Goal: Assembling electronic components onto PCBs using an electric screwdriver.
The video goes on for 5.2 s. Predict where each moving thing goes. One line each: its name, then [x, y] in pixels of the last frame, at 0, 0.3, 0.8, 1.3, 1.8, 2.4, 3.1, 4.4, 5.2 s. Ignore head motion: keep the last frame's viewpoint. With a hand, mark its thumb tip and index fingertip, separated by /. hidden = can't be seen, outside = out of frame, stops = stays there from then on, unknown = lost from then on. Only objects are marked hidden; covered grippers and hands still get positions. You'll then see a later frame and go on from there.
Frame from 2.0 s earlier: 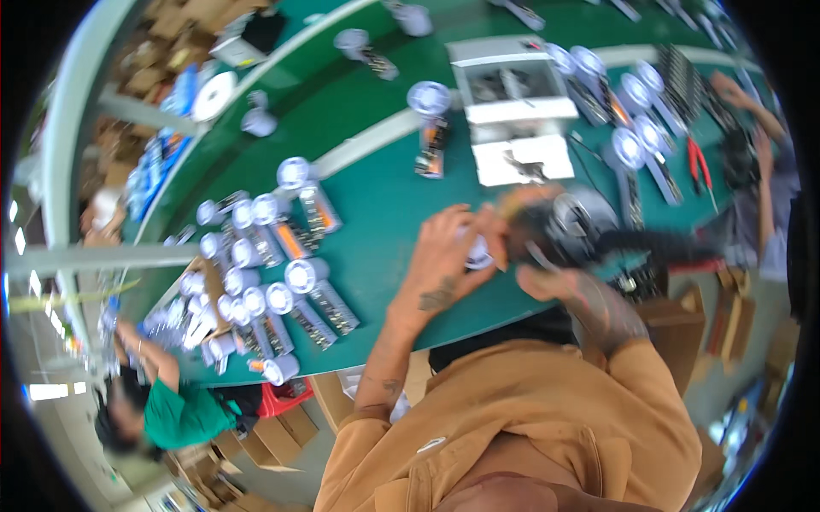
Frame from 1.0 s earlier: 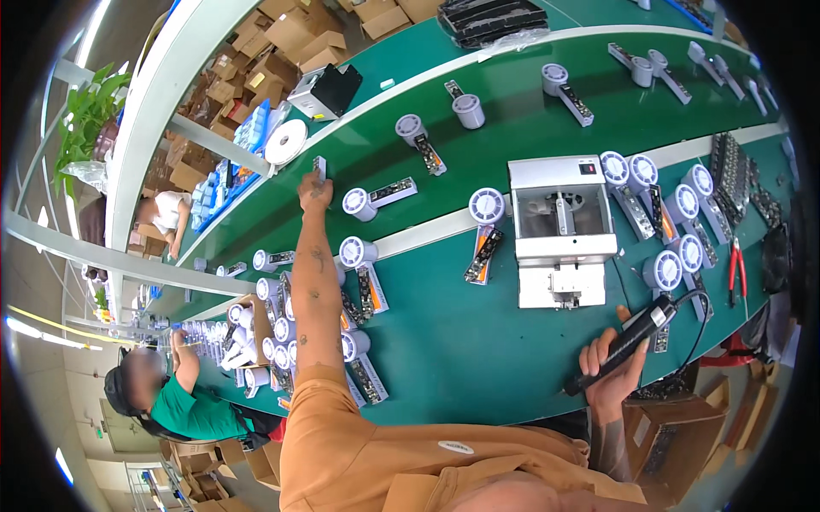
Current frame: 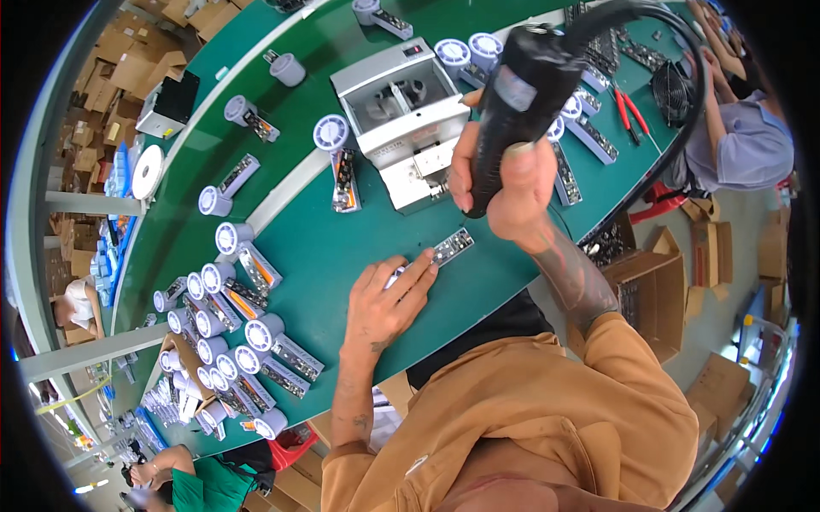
black electric screwdriver: [515, 113] [497, 123] [508, 121] [625, 152] [448, 59] [484, 111] [567, 123] [533, 177] [443, 117]
lavender handheld fan with circuit board: [433, 257] [432, 253] [432, 249] [437, 245] [436, 250] [435, 252] [433, 260] [430, 259] [419, 271]
left hand: [419, 285]/[430, 268] [417, 285]/[430, 268] [419, 283]/[430, 268] [420, 283]/[431, 267] [420, 287]/[430, 268] [421, 285]/[431, 268] [420, 284]/[431, 268] [423, 282]/[430, 268] [432, 284]/[394, 232]
right hand: [521, 148]/[461, 97] [493, 158]/[461, 113] [508, 156]/[466, 123] [651, 176]/[515, 85] [436, 88]/[416, 70] [498, 144]/[441, 110] [528, 178]/[451, 147] [534, 237]/[474, 166] [439, 161]/[402, 120]

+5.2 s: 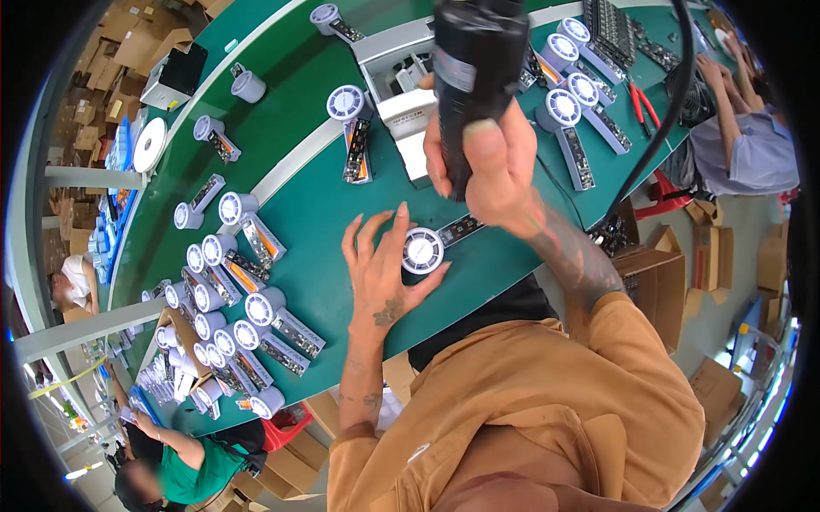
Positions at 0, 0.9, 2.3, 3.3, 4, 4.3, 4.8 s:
black electric screwdriver: [471, 83] [460, 135] [490, 126] [589, 186] [548, 191] stops
lavender handheld fan with circuit board: [438, 241] [432, 245] [436, 245] [429, 258] [253, 124] stops
lavender handheld fan with orange battery: [215, 137] [215, 137] [215, 137] [215, 137] [190, 171] [193, 171] [217, 160]
left hand: [442, 261]/[406, 206] [440, 263]/[400, 205] [444, 261]/[397, 200] [420, 277]/[400, 235] [190, 170]/[181, 180] [196, 169]/[188, 185] [227, 174]/[223, 202]
right hand: [470, 124]/[426, 87] [475, 183]/[409, 127] [496, 174]/[439, 123] [633, 206]/[538, 183] [575, 182]/[530, 173] stops

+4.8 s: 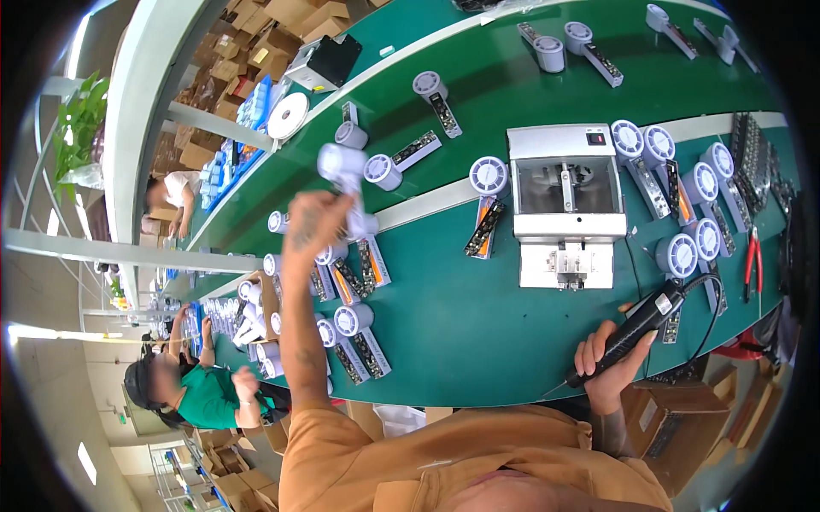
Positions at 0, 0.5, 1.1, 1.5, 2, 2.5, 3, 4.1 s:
black electric screwdriver: [630, 330] [632, 328] [682, 334] [619, 202] [659, 301] [642, 311] [624, 245] [637, 336]
lavender handheld fan with orange battery: [346, 182] [409, 230] stops
lavender handheld fan with circuit board: [350, 131] [350, 131] [329, 148] [528, 340] [520, 330] stops
left hand: [353, 197]/[342, 219] [363, 150]/[346, 168] [341, 169]/[323, 138] [492, 366]/[528, 350] [497, 355]/[528, 341] [499, 355]/[527, 340] [505, 350]/[530, 338] [506, 349]/[528, 336]
right hand: [660, 333]/[623, 306] [658, 326]/[622, 301] [711, 342]/[672, 294] [588, 261]/[587, 194] [645, 363]/[623, 245] [624, 374]/[602, 270] [601, 315]/[590, 232] [615, 391]/[594, 296]

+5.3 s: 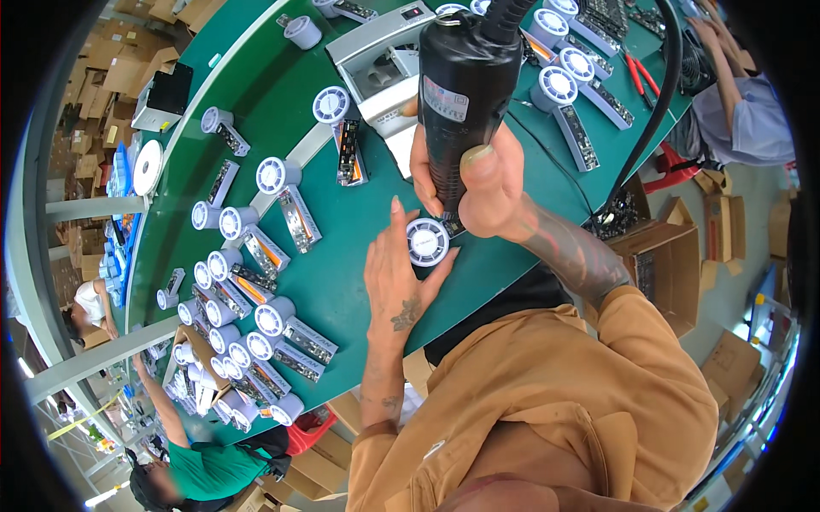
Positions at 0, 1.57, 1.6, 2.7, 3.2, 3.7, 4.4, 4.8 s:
black electric screwdriver: [461, 109] [506, 124] [507, 121] [504, 157] [601, 165] [560, 176] [611, 118] [454, 35]
lavender handheld fan with circuit board: [436, 237] [436, 238] [436, 238] [434, 240] [323, 244] [232, 147] stops
lavender handheld fan with circuit board: [223, 129] [223, 129] [223, 129] [223, 129] [223, 129] [208, 175] [250, 196] [434, 256]
left hand: [451, 251]/[393, 199] [452, 252]/[379, 197] [452, 252]/[379, 197] [452, 251]/[386, 194] [341, 262]/[296, 231] [219, 126]/[207, 127] [217, 187]/[215, 200] [406, 236]/[389, 255]
right hand: [491, 160]/[407, 117] [521, 157]/[440, 127] [526, 157]/[439, 120] [528, 235]/[430, 159] [656, 158]/[578, 130] [597, 164]/[548, 152] [659, 135]/[543, 69] [456, 77]/[406, 38]

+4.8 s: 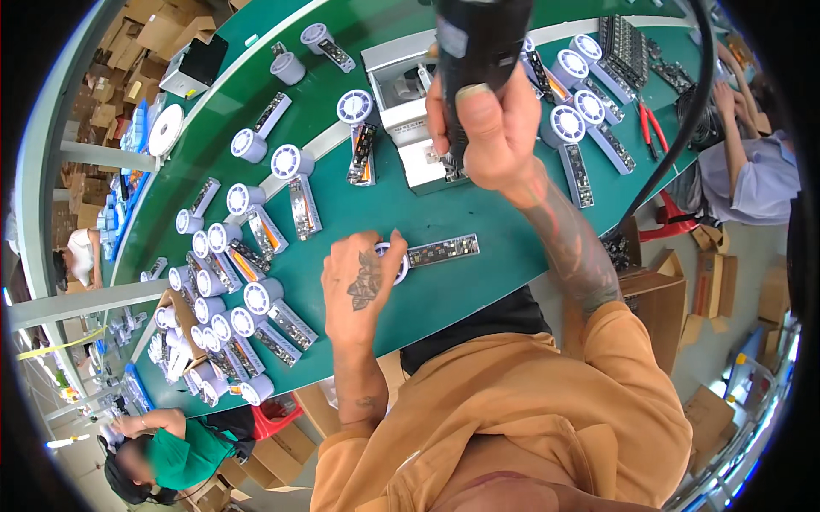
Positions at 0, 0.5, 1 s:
black electric screwdriver: [477, 64] [546, 137] [534, 152]
lavender handheld fan with circuit board: [425, 255] [438, 245] [438, 244]
left hand: [402, 238]/[384, 254] [451, 253]/[447, 236] [453, 252]/[448, 237]
right hand: [471, 101]/[436, 59] [559, 170]/[500, 110] [538, 204]/[485, 138]

